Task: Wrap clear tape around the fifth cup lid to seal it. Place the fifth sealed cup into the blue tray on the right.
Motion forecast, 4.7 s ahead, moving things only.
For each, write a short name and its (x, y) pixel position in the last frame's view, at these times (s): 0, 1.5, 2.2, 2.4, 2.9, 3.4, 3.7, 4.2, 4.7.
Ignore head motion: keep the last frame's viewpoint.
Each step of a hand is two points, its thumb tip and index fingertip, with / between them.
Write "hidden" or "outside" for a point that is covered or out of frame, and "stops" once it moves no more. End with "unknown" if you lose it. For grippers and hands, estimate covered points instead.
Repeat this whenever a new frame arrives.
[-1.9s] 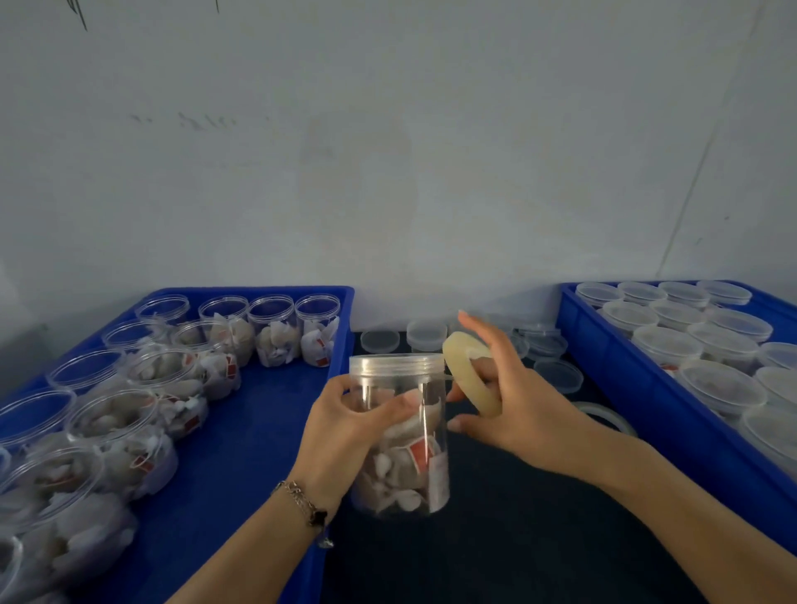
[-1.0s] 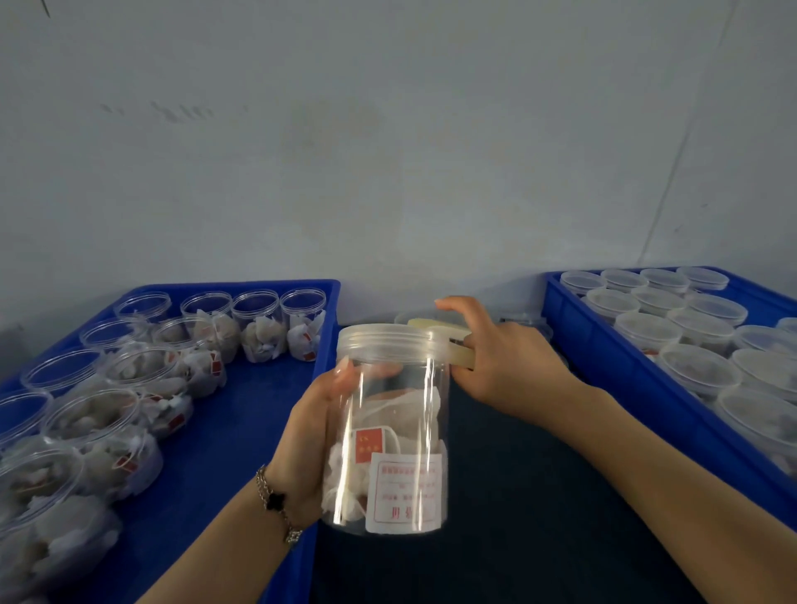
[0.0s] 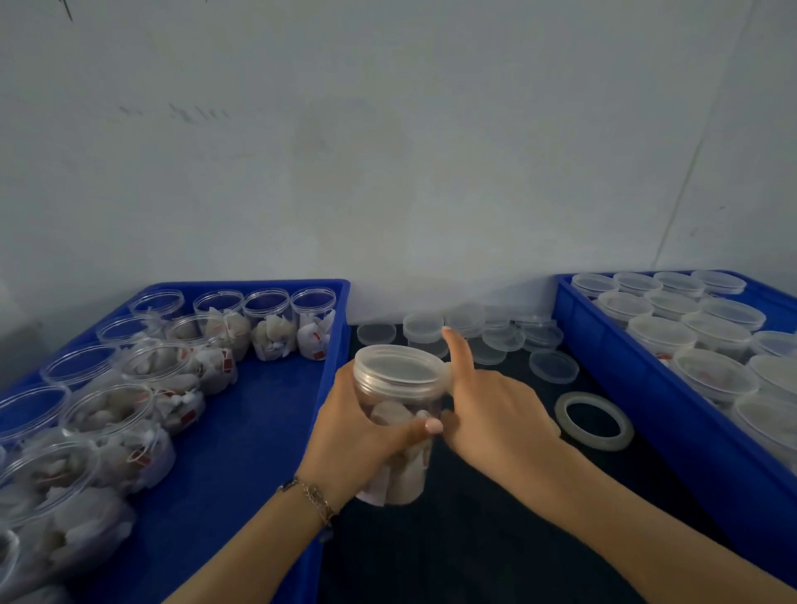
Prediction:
clear lidded plastic cup of tea bags: (398, 426) (407, 469) (395, 472) (399, 464) (414, 466) (395, 464) (407, 465) (695, 390) (794, 260)
yellowish roll of clear tape: hidden (501, 431) (482, 423) (472, 408) (495, 395) (467, 424) stops
left hand: (444, 427)/(393, 362) (435, 469)/(392, 361) (442, 453)/(398, 405) (438, 447)/(400, 394) (460, 468)/(429, 388) (447, 466)/(414, 392) (458, 470)/(416, 384) (631, 366)/(612, 355) (744, 255)/(736, 253)
right hand: (438, 403)/(443, 315) (440, 432)/(448, 442) (434, 442)/(451, 459) (439, 427)/(453, 443) (448, 398)/(455, 411) (432, 447)/(421, 406) (410, 539)/(401, 422) (613, 441)/(622, 321) (750, 286)/(784, 247)

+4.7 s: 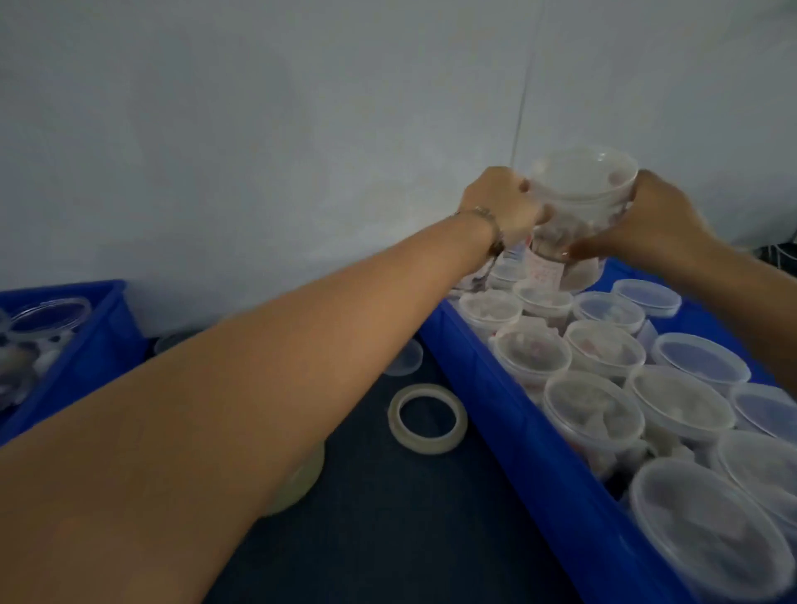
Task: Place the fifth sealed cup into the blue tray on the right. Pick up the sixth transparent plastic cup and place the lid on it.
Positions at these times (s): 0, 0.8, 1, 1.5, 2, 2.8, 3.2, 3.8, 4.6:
clear lidded plastic cup of tea bags: (573, 218) (573, 269) (571, 269) (550, 268) hidden hidden hidden hidden hidden
clear plastic cup of tea bags: outside outside outside outside outside outside outside (83, 589) (84, 584)
round translucent plastic lid: (398, 357) (398, 357) (398, 357) (398, 357) (398, 357) (398, 357) (398, 357) (398, 357) (345, 382)
right hand: (551, 251)/(582, 203) (586, 286)/(591, 285) (591, 272)/(589, 259) (369, 272)/(350, 267) outside outside outside (225, 541)/(196, 483) (339, 394)/(321, 383)

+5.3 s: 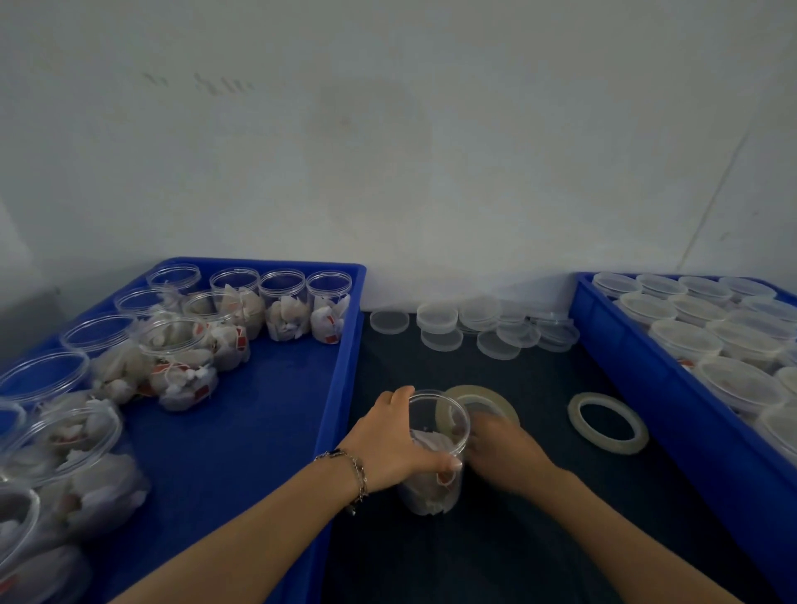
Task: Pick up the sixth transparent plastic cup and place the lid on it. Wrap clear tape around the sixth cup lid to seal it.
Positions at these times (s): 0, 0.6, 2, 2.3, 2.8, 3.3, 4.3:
clear plastic cup of tea bags: (432, 453) (434, 459) (415, 428) (413, 437) (417, 441) (418, 452) (405, 445)
round translucent plastic lid: (492, 389) (444, 407) (442, 349) (441, 383) (446, 400) (442, 408) (406, 408)
left hand: (464, 463)/(421, 381) (449, 474)/(419, 413) (439, 354)/(449, 362) (461, 419)/(435, 378) (465, 453)/(439, 372) (466, 462)/(439, 386) (429, 375)/(437, 344)
right hand: (462, 440)/(448, 433) (469, 370)/(449, 371) (439, 358)/(412, 338) (414, 353)/(403, 319) (426, 384)/(412, 353) (426, 365)/(410, 337) (496, 427)/(499, 442)

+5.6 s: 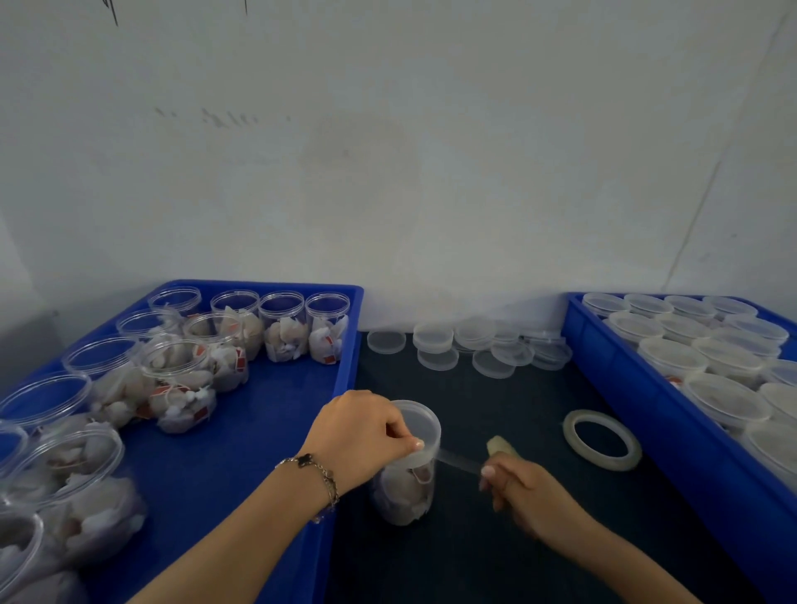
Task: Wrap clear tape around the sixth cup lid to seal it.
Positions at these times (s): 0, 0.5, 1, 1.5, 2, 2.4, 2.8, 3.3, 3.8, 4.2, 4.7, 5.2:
yellowish roll of clear tape: (508, 463) (535, 450) (517, 442) (512, 437) (537, 390) (555, 377) (582, 349) (498, 375) (510, 409) (498, 431) (486, 400) (495, 378)
clear plastic cup of tea bags: (405, 465) (405, 465) (405, 465) (403, 457) (423, 466) (407, 450) (414, 438) (422, 468) (434, 409) (428, 418) (405, 423) (428, 435)
round translucent plastic lid: (406, 427) (406, 427) (406, 427) (404, 420) (422, 395) (412, 383) (416, 371) (432, 389) (444, 361) (433, 367) (411, 361) (436, 366)
left hand: (427, 434)/(417, 436) (413, 465)/(384, 464) (403, 457)/(368, 438) (431, 482)/(399, 366) (434, 451)/(413, 346) (423, 428)/(401, 344) (423, 418)/(406, 330) (427, 435)/(424, 352) (396, 363)/(399, 359) (470, 454)/(403, 353) (448, 419)/(387, 359) (464, 430)/(415, 380)
right hand: (479, 463)/(477, 486) (473, 455)/(480, 467) (461, 444)/(468, 459) (459, 440)/(464, 453) (485, 417)/(471, 399) (503, 410)/(496, 410) (501, 386)/(512, 398) (466, 393)/(444, 389) (458, 390)/(461, 360) (429, 400)/(452, 368) (448, 418)/(468, 330) (480, 387)/(490, 333)

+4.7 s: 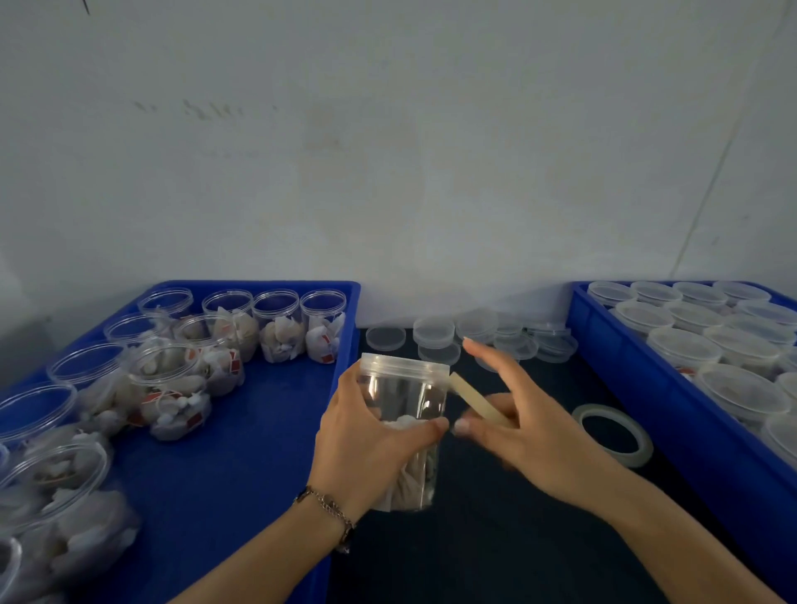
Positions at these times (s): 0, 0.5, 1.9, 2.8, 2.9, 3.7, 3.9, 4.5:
yellowish roll of clear tape: (488, 408) (498, 379) (504, 390) (515, 377) (507, 374) hidden hidden (474, 495)
clear plastic cup of tea bags: (401, 433) (425, 447) (420, 456) (400, 456) (404, 457) (404, 491) (416, 471) (405, 514)
round translucent plastic lid: (405, 367) (430, 373) (423, 392) (406, 376) (409, 375) (424, 404) (432, 395) (413, 473)
left hand: (448, 425)/(382, 361) (465, 439)/(413, 383) (470, 443)/(424, 377) (425, 399)/(412, 384) (423, 396)/(424, 387) (388, 425)/(426, 407) (413, 409)/(411, 357) (444, 518)/(450, 418)
right hand: (448, 424)/(466, 330) (481, 387)/(492, 330) (452, 416)/(478, 315) (494, 401)/(470, 362) (489, 403)/(467, 359) (452, 418)/(421, 392) (467, 417)/(440, 392) (451, 531)/(426, 440)

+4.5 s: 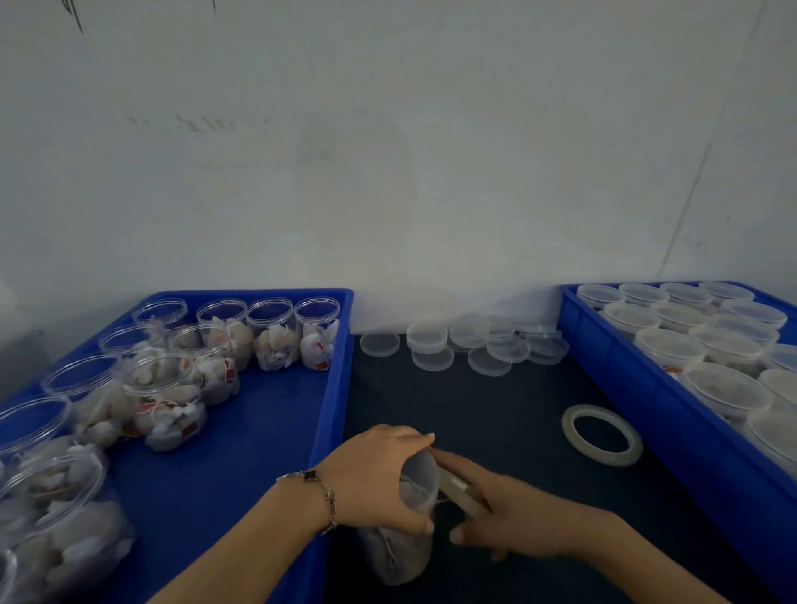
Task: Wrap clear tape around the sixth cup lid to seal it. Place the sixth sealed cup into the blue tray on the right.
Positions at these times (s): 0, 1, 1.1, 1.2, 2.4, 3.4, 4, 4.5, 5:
yellowish roll of clear tape: (463, 494) (488, 465) (493, 461) (495, 458) (492, 460) (492, 466) (492, 466) (492, 466) hidden
clear plastic cup of tea bags: (398, 517) (397, 522) (396, 523) (395, 517) (400, 514) (405, 495) (666, 441) (655, 236) (603, 263)
round translucent plastic lid: (406, 476) (403, 486) (402, 483) (400, 475) (405, 472) (408, 460) (564, 302) (674, 192) (607, 235)
left hand: (436, 519)/(442, 421) (438, 528)/(442, 455) (438, 522)/(441, 444) (440, 516)/(435, 428) (451, 496)/(426, 439) (459, 499)/(446, 402) (725, 409)/(665, 338) (652, 165)/(636, 207) (604, 232)/(582, 238)
right hand: (444, 531)/(418, 443) (440, 518)/(432, 501) (440, 509)/(428, 498) (440, 501)/(438, 494) (437, 490)/(454, 510) (406, 539)/(414, 408) (649, 471)/(679, 346) (644, 206)/(685, 192) (591, 240)/(615, 232)

